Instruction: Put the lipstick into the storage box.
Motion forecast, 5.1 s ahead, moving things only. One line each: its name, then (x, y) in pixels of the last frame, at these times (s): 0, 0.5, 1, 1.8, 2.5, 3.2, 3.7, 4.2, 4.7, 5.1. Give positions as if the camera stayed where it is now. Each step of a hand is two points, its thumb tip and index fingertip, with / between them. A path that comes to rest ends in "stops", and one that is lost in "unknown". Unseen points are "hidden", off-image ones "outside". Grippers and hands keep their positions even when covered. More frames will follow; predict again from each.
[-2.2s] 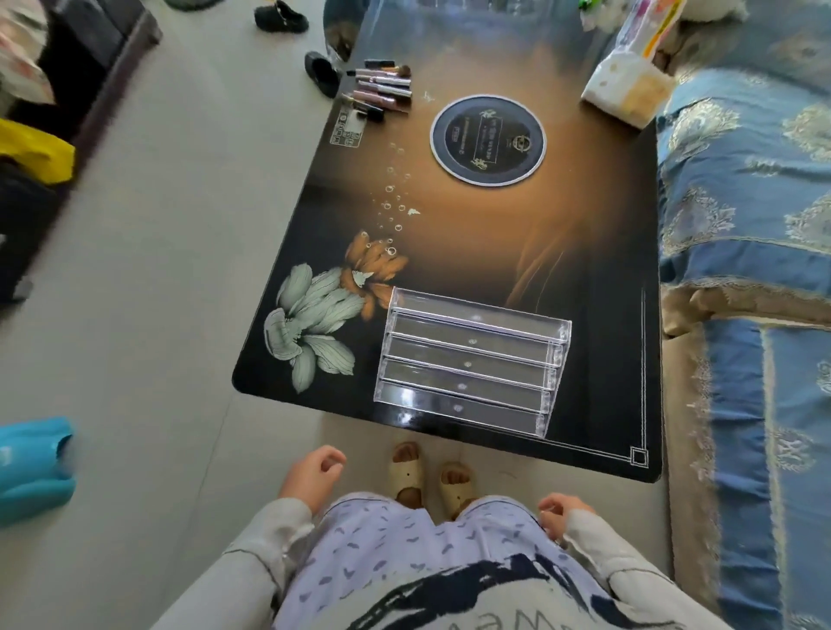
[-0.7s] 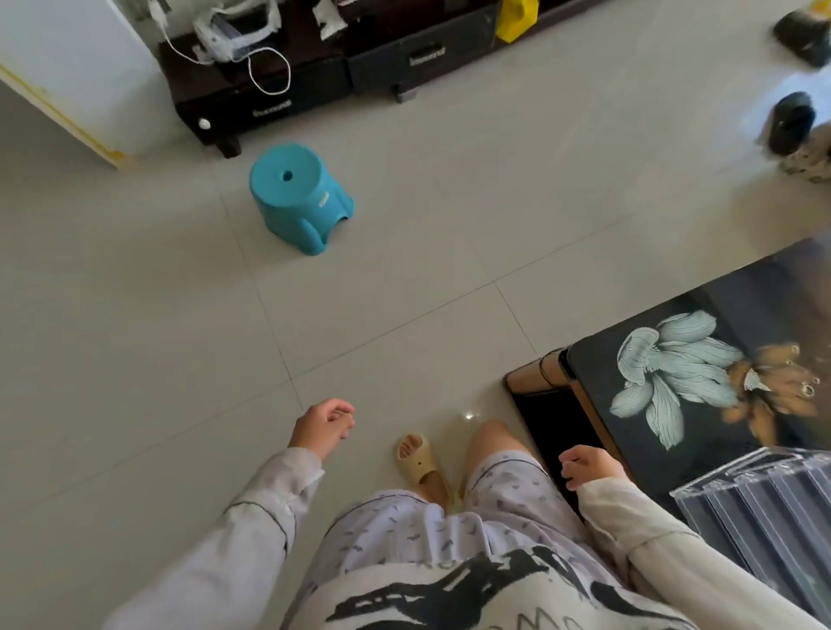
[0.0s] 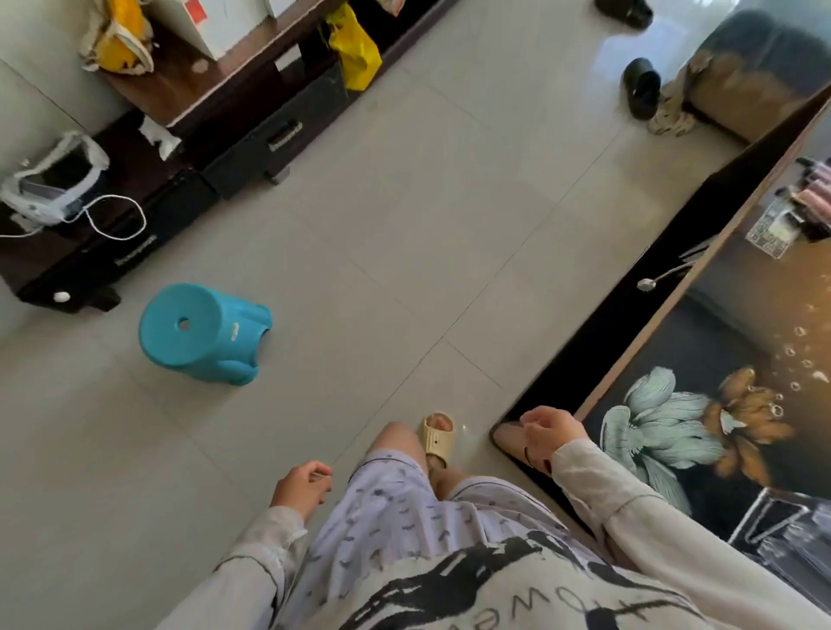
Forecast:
square lip gloss with silver cap: outside outside outside outside outside outside outside outside outside (812, 105)
square lip gloss with silver cap: outside outside outside outside outside outside outside outside outside (779, 177)
left hand: (322, 485)/(332, 482) (344, 279)/(352, 279) (446, 162)/(457, 163) (572, 86)/(578, 92) (734, 70)/(732, 83) (786, 99)/(771, 113) outside outside outside outside/(821, 110)
right hand: (530, 427)/(520, 421) (527, 359)/(520, 357) (539, 340)/(532, 338) (670, 196)/(661, 201) (656, 194)/(649, 196) (754, 198)/(756, 191) outside outside/(826, 220) outside (786, 167)/(789, 169)

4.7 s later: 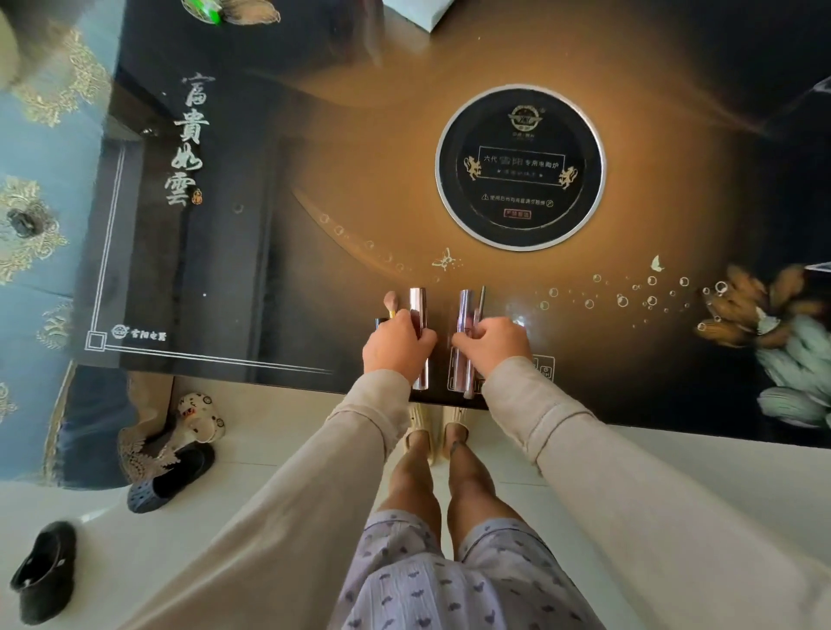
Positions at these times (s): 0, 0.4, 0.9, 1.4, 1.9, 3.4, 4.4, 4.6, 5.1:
square lip gloss with silver cap: (419, 338) (349, 438) (448, 423) (629, 490) (709, 518) outside outside outside outside
square lip gloss with silver cap: (461, 339) (538, 452) (611, 584) outside outside outside outside outside outside
left hand: (423, 328)/(416, 331) (358, 434)/(352, 425) (438, 441)/(430, 441) (633, 505)/(620, 486) (721, 531)/(700, 515) outside outside outside outside
right hand: (453, 336)/(463, 350) (526, 456)/(536, 455) (596, 604)/outside outside outside outside outside outside outside

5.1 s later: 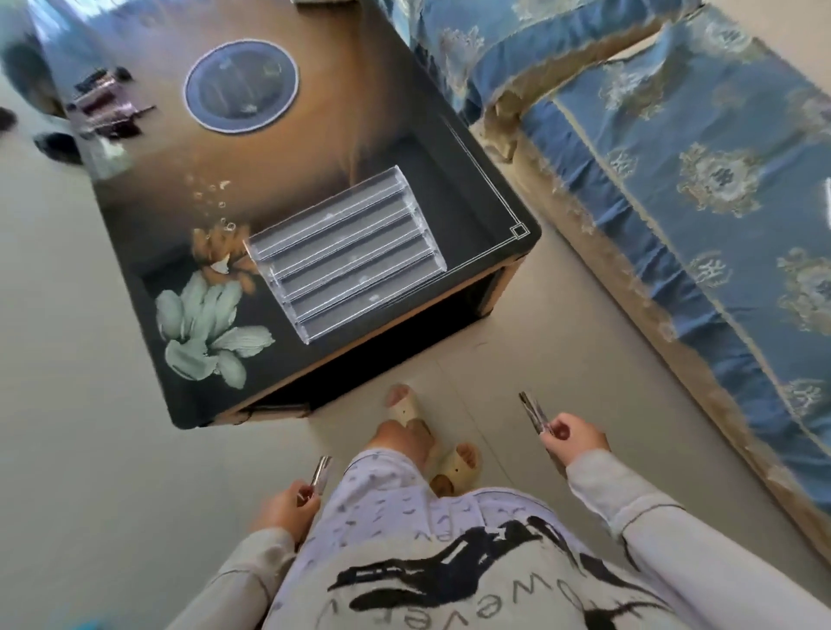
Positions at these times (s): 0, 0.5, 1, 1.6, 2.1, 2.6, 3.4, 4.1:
square lip gloss with silver cap: (317, 481) (338, 359) (332, 341) (276, 183) (291, 203) (290, 208) stops
square lip gloss with silver cap: (538, 418) (516, 350) (464, 286) (354, 161) (366, 181) stops
left hand: (314, 499)/(311, 505) (332, 361)/(332, 367) (329, 340)/(329, 348) (283, 180)/(268, 161) (296, 202)/(282, 184) (292, 208)/(282, 196) (291, 213)/(291, 198) (301, 388)/(307, 379)
right hand: (539, 436)/(549, 440) (517, 364)/(523, 360) (466, 291)/(470, 291) (351, 165)/(342, 146) (354, 181)/(349, 171) (351, 181)/(344, 177) (356, 187)/(348, 180) (473, 305)/(464, 306)

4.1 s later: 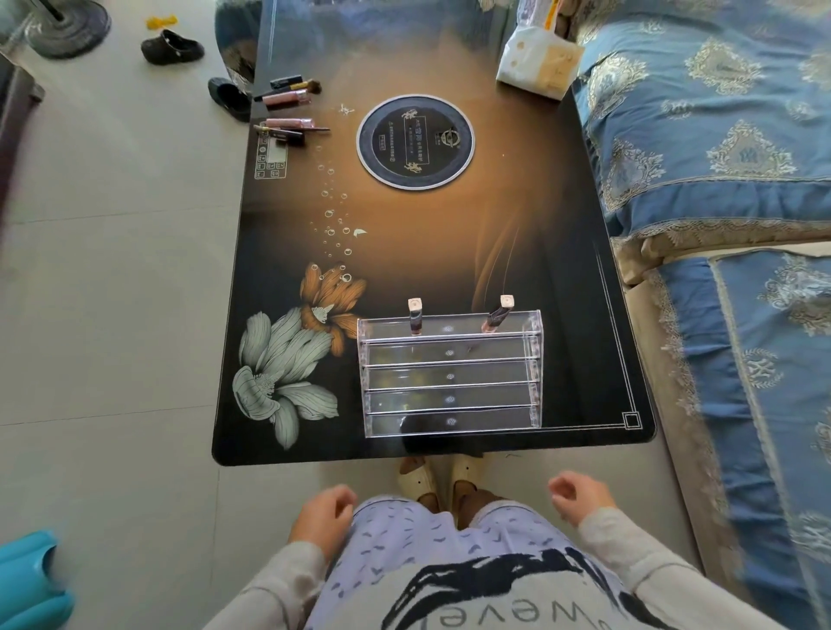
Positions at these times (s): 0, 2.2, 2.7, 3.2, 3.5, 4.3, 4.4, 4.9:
left hand: (348, 508)/(360, 510) outside outside outside outside outside outside (79, 54)/(73, 45)

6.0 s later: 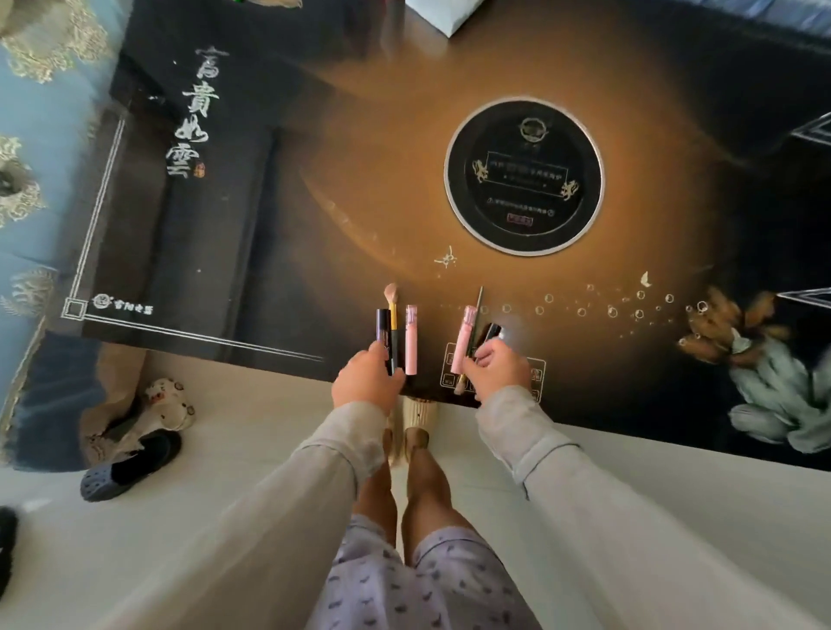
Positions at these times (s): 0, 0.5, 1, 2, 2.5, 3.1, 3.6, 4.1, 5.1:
pink lip gloss tube: (412, 339) (415, 318) (423, 320) (328, 445) (521, 475) (650, 534) outside outside outside
pink lip gloss tube: (464, 339) (463, 335) (464, 336) (544, 549) outside outside outside outside outside
left hand: (397, 366)/(384, 354) (415, 331)/(404, 331) (416, 336)/(413, 337) (340, 440)/(337, 440) (532, 480)/(524, 463) (659, 547)/(639, 530) outside outside outside
right hand: (464, 359)/(470, 360) (462, 332)/(478, 339) (458, 342)/(467, 354) (531, 545)/(535, 575) outside outside outside outside outside

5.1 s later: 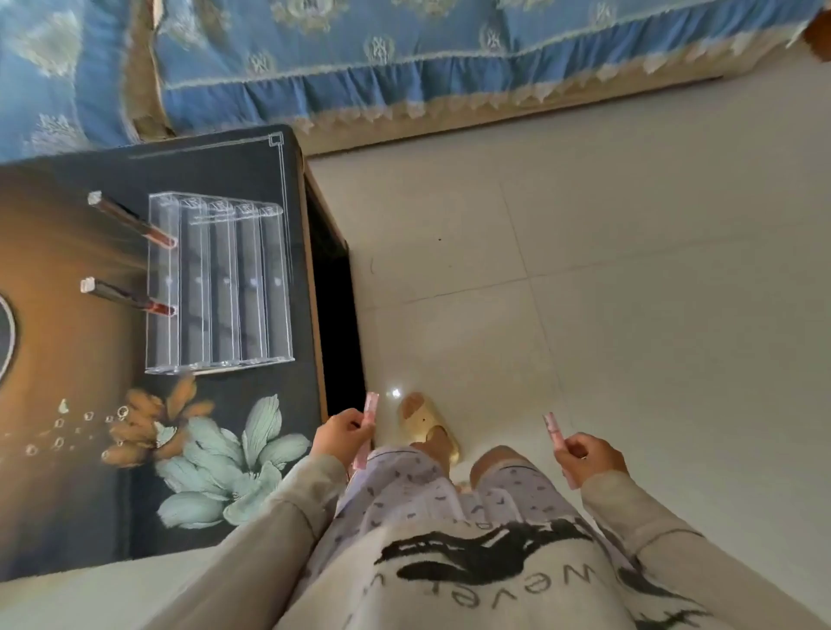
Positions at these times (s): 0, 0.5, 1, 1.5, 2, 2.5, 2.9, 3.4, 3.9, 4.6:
pink lip gloss tube: (366, 429) (344, 332) (352, 347) (299, 341) (234, 313) (155, 306) (160, 307) (168, 297) stops
pink lip gloss tube: (558, 440) (509, 292) (423, 183) (358, 191) (247, 203) (154, 206) (164, 220) (176, 230) (177, 230) (172, 226)
left hand: (371, 422)/(368, 434) (346, 324)/(347, 333) (355, 346)/(365, 344) (297, 340)/(306, 341) (234, 307)/(233, 309) (154, 293)/(156, 301) (162, 300)/(159, 305) (166, 291)/(165, 298) (176, 294)/(173, 299) (225, 320)/(223, 323)
right hand: (553, 445)/(561, 462) (508, 298)/(520, 314) (411, 187)/(429, 190) (355, 197)/(370, 195) (258, 210)/(259, 205) (157, 216)/(157, 221) (170, 226)/(167, 228) (177, 235)/(178, 238) (181, 237)/(177, 240) (206, 202)/(191, 202)

